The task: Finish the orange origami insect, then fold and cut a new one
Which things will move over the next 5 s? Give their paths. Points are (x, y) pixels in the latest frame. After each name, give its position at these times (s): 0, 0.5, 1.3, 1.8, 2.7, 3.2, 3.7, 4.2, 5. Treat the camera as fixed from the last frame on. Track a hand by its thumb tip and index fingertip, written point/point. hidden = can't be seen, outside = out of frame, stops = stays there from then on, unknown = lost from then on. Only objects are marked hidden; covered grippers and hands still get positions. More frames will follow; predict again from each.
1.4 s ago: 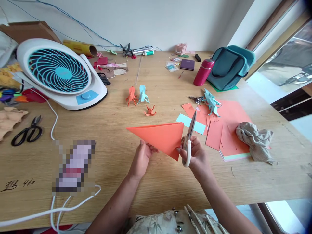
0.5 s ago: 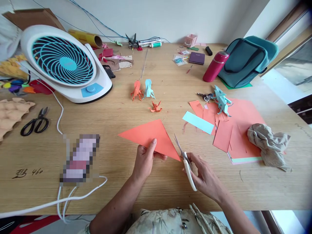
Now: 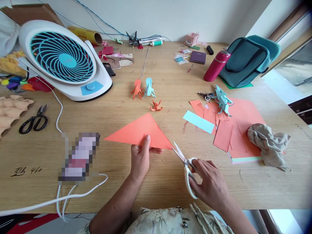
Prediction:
orange folded paper triangle: (143, 132) (142, 132) (139, 132) (140, 132) (138, 133) (139, 133) (138, 133) (138, 134) (137, 137)
left hand: (150, 135)/(156, 142) (150, 135)/(155, 141) (162, 141)/(164, 139) (161, 141)/(162, 138) (161, 140)/(162, 138) (161, 141)/(162, 139) (161, 141)/(162, 138) (161, 140)/(163, 139) (162, 141)/(164, 141)

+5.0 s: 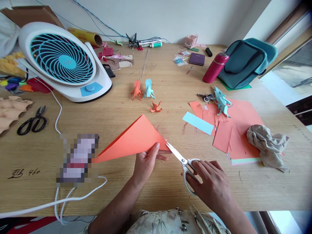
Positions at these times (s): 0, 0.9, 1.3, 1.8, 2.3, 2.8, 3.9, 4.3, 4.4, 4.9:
left hand: (162, 143)/(164, 143) (162, 143)/(163, 145) (162, 143)/(163, 147) (162, 143)/(163, 147) (162, 145)/(165, 149) (163, 145)/(164, 149) (164, 145)/(166, 149) (164, 147)/(168, 150) stops

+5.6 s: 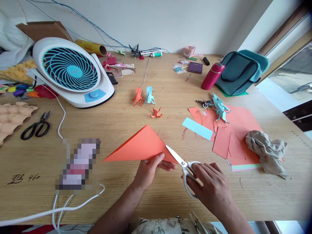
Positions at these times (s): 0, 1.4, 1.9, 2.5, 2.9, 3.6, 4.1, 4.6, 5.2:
orange folded paper triangle: (143, 146) (145, 147) (151, 144) stops
white-handled scissors: (185, 166) (190, 151) (190, 157) (187, 170) (185, 168) (186, 166) (187, 165) (186, 165) (185, 163)
left hand: (165, 153)/(170, 159) (168, 154)/(166, 159) (157, 144)/(155, 142) (158, 144)/(157, 140) (159, 146)/(159, 144) (158, 146)/(159, 145) (157, 146)/(157, 141) (157, 146)/(159, 144) (157, 145)/(158, 139)
right hand: (187, 174)/(193, 178) (178, 161)/(181, 152) (186, 166)/(186, 162) (187, 178)/(189, 181) (187, 177)/(192, 181) (187, 175)/(196, 180) (188, 175)/(196, 180) (188, 175)/(194, 177) (187, 173)/(192, 174)

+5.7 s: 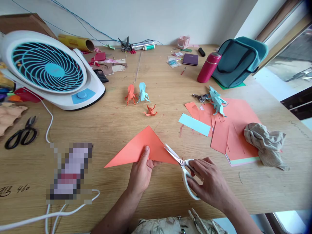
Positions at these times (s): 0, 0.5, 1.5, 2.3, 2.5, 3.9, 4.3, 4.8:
white-handled scissors: (184, 165) (184, 166) (180, 161) stops
right hand: (187, 175)/(193, 178) (187, 176)/(193, 179) (183, 169)/(187, 168) (183, 168)/(188, 168) (183, 167)/(188, 168) (183, 167)/(187, 167) (183, 166)/(187, 168) (184, 167)/(188, 169)

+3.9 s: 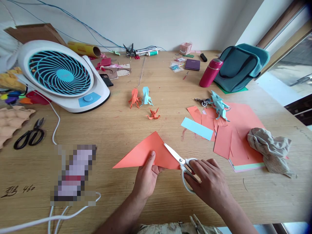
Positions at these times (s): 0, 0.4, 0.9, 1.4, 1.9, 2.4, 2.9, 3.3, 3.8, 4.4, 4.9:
white-handled scissors: (183, 163) (183, 163) (183, 164) (182, 162) (182, 161) (181, 162) (181, 161) (181, 161) (181, 161) (193, 154) (203, 154)
right hand: (185, 171)/(189, 171) (186, 170)/(190, 172) (187, 171)/(191, 173) (184, 170)/(189, 170) (184, 168)/(188, 170) (184, 169)/(189, 171) (184, 168)/(188, 170) (183, 168)/(188, 169) (184, 167)/(188, 168) (194, 161)/(199, 164) (206, 161)/(206, 158)

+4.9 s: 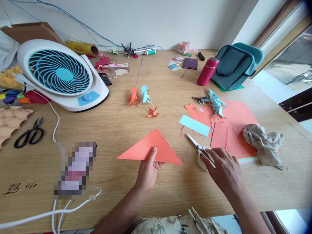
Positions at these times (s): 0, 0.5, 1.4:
orange folded paper triangle: (153, 148) (159, 151) (163, 153)
left hand: (155, 147)/(155, 139) (161, 150)/(160, 140) (159, 149)/(164, 145)
right hand: (203, 156)/(203, 153) (178, 150)/(179, 159) (177, 159)/(181, 166)

